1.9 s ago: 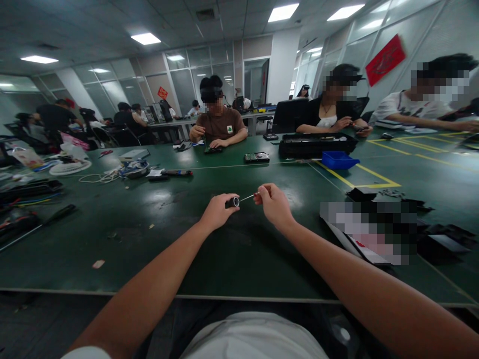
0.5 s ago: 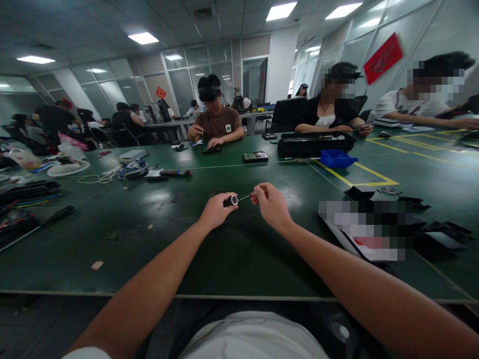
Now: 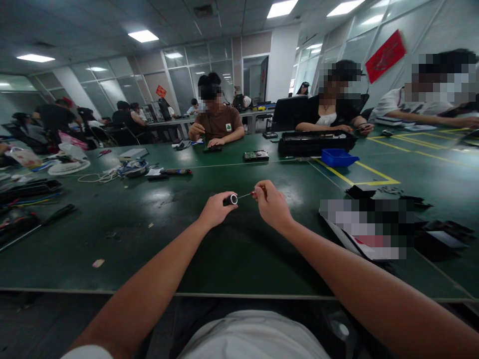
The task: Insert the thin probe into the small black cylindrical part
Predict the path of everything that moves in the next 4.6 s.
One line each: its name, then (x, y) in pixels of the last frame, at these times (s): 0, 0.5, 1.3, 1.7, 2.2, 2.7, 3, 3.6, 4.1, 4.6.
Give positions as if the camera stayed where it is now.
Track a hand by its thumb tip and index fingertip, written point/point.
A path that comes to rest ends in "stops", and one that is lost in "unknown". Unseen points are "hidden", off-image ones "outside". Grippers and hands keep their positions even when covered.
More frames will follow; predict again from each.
thin metal probe with red handle: (251, 193) (250, 195) (252, 195) (256, 191) (261, 185) (261, 186) (260, 186) (256, 191) stops
small black cylinder with silver rim: (231, 200) (231, 201) (230, 203) (229, 198) (238, 197) (239, 196) (208, 192) (135, 200) (134, 201) (131, 200)
small round dark insert: hidden hidden (234, 202) (246, 204) (247, 203) hidden hidden hidden hidden hidden
left hand: (235, 206)/(237, 195) (236, 206)/(237, 195) (236, 208)/(237, 198) (235, 204)/(234, 194) (247, 202)/(243, 197) (244, 201)/(242, 200) (214, 186)/(214, 188) (136, 195)/(138, 191) (133, 197)/(137, 193) (133, 197)/(133, 192)
right hand: (257, 188)/(254, 190) (253, 190)/(252, 193) (258, 187)/(256, 190) (265, 181)/(266, 179) (273, 175)/(270, 178) (271, 176)/(269, 178) (269, 177)/(267, 180) (264, 181)/(261, 184) stops

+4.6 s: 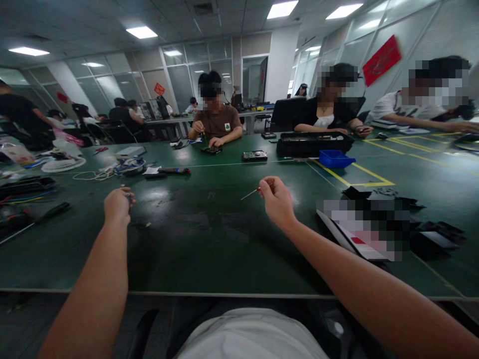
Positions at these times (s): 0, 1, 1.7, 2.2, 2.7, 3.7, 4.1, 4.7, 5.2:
small black cylinder with silver rim: (129, 198) (129, 199) (129, 200) (129, 202) (162, 200) (229, 196) (228, 201) stops
right hand: (261, 181)/(259, 185) (262, 181)/(260, 184) (262, 181)/(260, 185) (262, 181)/(260, 184) (261, 181)/(259, 185) (255, 186)/(253, 186) (250, 188)/(253, 195) (255, 188)/(250, 186) (256, 185)/(254, 188)

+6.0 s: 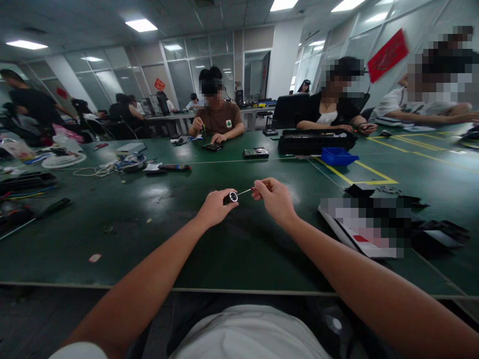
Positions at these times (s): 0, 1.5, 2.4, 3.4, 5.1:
small black cylinder with silver rim: (231, 198) (233, 200) (231, 198) (229, 199) (163, 191)
left hand: (237, 203)/(238, 193) (239, 205)/(241, 194) (238, 205)/(238, 194) (237, 204)/(236, 195) (169, 178)/(168, 181)
right hand: (255, 181)/(256, 188) (265, 177)/(262, 185) (258, 181)/(255, 186) (264, 179)/(262, 183) (265, 177)/(262, 182)

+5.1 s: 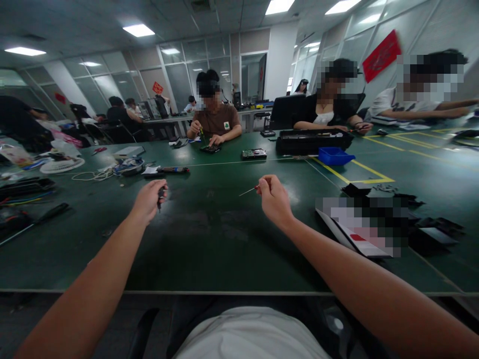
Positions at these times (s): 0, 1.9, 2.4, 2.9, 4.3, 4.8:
thin metal probe with red handle: (253, 188) (251, 190) (251, 190) (249, 191) (251, 191) (243, 198)
small black cylinder with silver rim: (161, 194) (112, 205) (111, 206) (111, 207) (101, 201) (163, 189)
left hand: (167, 181)/(166, 184) (111, 202)/(109, 198) unknown
right hand: (262, 179)/(259, 183) (260, 180)/(257, 184) (259, 180)/(257, 184) (259, 181)/(255, 185) (258, 181)/(257, 186) (248, 183)/(247, 191)

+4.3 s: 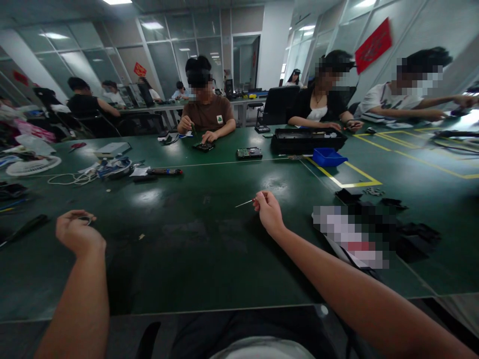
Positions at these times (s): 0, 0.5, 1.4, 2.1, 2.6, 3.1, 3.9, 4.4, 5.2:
thin metal probe with red handle: (250, 201) (242, 212) (251, 202) (248, 203) (251, 204) (249, 202) (257, 193) (263, 185) (263, 185)
small black cylinder with silver rim: (85, 220) (156, 204) (226, 206) (227, 208) (228, 210) (227, 209) (227, 208) (245, 213) (245, 203)
small round dark insert: hidden hidden hidden hidden hidden hidden hidden (263, 213) (253, 208)
left hand: (92, 219)/(84, 213) (155, 201)/(157, 191) (232, 212)/(233, 201) (235, 214)/(235, 201) (235, 215)/(236, 203) (235, 214)/(234, 202) (234, 213)/(233, 203) (253, 218)/(250, 211) (255, 206)/(251, 206)
right hand: (257, 191)/(255, 196) (247, 197)/(247, 204) (263, 193)/(258, 194) (253, 195)/(254, 202) (258, 195)/(252, 198) (254, 196)/(253, 197) (268, 186)/(263, 190) (274, 185)/(270, 182) (274, 185)/(270, 183)

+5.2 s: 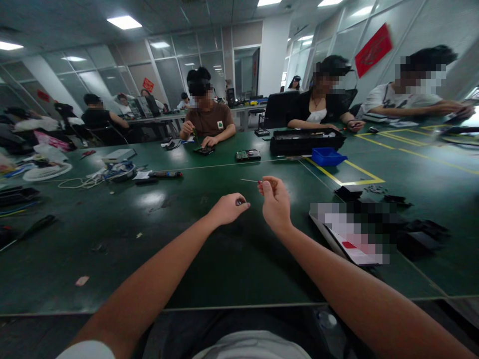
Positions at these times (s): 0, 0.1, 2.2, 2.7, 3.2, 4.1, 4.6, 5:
thin metal probe with red handle: (255, 182) (254, 182) (250, 187) (250, 188) (249, 188) (240, 206) (244, 201) (242, 199)
small black cylinder with silver rim: (239, 201) (221, 197) hidden hidden hidden (176, 200) (223, 203) (224, 207)
left hand: (249, 204)/(246, 205) (229, 194)/(227, 198) unknown
right hand: (266, 181)/(263, 180) (264, 182)/(261, 180) (259, 185)/(256, 184) (258, 185)/(255, 184) (258, 185)/(255, 185) (244, 192)/(246, 202) (252, 190)/(249, 195) (247, 191)/(245, 195)

